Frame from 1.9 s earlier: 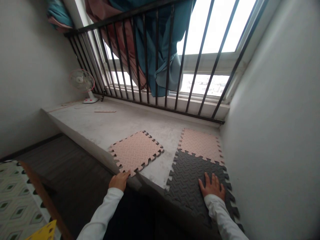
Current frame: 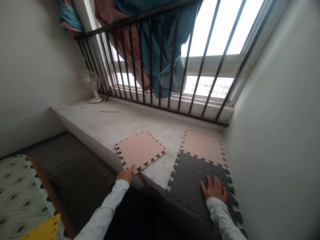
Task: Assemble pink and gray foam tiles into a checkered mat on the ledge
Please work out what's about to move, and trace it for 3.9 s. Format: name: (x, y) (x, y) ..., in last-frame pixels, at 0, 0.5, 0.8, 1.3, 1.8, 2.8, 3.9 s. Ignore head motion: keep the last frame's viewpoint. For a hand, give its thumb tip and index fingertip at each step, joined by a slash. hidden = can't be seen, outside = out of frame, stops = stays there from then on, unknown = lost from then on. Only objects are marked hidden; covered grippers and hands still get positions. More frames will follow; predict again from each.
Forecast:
pink foam puzzle tile: (140, 151) (139, 147) (131, 142) (125, 139) (125, 141) hidden hidden
pink foam puzzle tile: (203, 147) (203, 147) (203, 147) (203, 147) (203, 145) (132, 139) (127, 139)
left hand: (131, 173)/(135, 165) (128, 166)/(131, 160) (123, 158)/(126, 153) (129, 151)/(130, 151) (184, 154)/(183, 149) (109, 134)/(108, 131) (125, 153)/(124, 152)

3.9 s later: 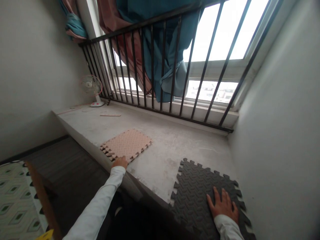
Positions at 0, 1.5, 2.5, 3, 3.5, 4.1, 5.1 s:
dark gray foam puzzle tile: (207, 197) (205, 199) (170, 156) (154, 137) (117, 146) stops
left hand: (125, 161)/(124, 160) (171, 226)/(171, 224) (164, 224)/(163, 220) unknown
right hand: (209, 197)/(216, 188) (231, 215)/(228, 209) unknown

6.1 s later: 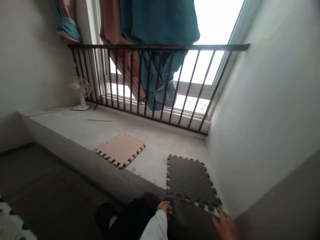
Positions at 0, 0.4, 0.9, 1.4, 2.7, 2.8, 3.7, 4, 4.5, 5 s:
pink foam puzzle tile: (122, 149) (122, 149) (122, 149) (122, 149) (122, 149) (122, 149) (122, 149) (123, 148) (123, 148) (160, 166)
dark gray foam puzzle tile: (190, 179) (192, 178) (192, 177) (196, 179) (201, 175) (202, 175) (197, 176) (200, 174) stops
left hand: (169, 206)/(169, 202) (166, 201)/(167, 192) (173, 203)/(172, 191) (172, 200)/(171, 187) (172, 193)/(173, 184) (172, 193)/(173, 184) (141, 173)/(140, 165) (126, 164)/(129, 162) (127, 161)/(129, 162) (178, 183)/(179, 178)
right hand: (210, 216)/(212, 208) (195, 201)/(201, 187) (203, 208)/(205, 184) (201, 188)/(208, 183) (204, 191)/(211, 187) (204, 193)/(211, 187) (205, 194)/(200, 183) stops

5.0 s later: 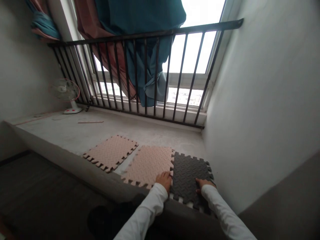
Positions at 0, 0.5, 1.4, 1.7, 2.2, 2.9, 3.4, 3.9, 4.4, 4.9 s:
pink foam puzzle tile: (150, 166) (152, 167) (143, 163) stops
left hand: (169, 184)/(171, 178) (171, 190)/(174, 183) (159, 184)/(163, 180) (159, 185)/(163, 180) (160, 183)/(164, 180) (161, 185)/(164, 180) (164, 187)/(164, 178) (164, 174)/(167, 169) (166, 171)/(169, 169) (168, 167)/(170, 158)

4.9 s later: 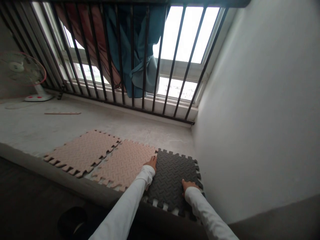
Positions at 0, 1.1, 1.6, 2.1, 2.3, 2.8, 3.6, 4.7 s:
pink foam puzzle tile: (83, 151) (83, 151) (83, 151) (83, 151) (85, 150) (91, 148) (173, 166) (177, 143)
left hand: (154, 167)/(157, 157) (152, 184)/(160, 177) unknown

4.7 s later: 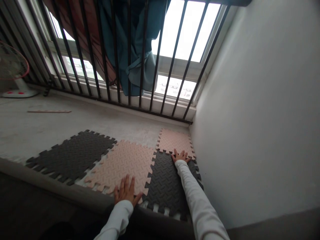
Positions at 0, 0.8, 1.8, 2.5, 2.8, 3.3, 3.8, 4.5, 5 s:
dark gray foam puzzle tile: (74, 155) (74, 155) (74, 155) (74, 155) (74, 155) (79, 152) (99, 141) (141, 133) (144, 133)
left hand: (139, 192)/(133, 178) (139, 191)/(133, 178) (138, 191)/(134, 177) (138, 191)/(134, 177) (138, 192)/(134, 178) (88, 169)/(96, 165) (116, 144)/(120, 141) (155, 140)/(158, 139) (158, 140)/(161, 140)
right hand: (171, 153)/(176, 149) (172, 154)/(180, 151) (154, 155)/(159, 149) (168, 153)/(173, 149) (173, 155)/(177, 151) stops

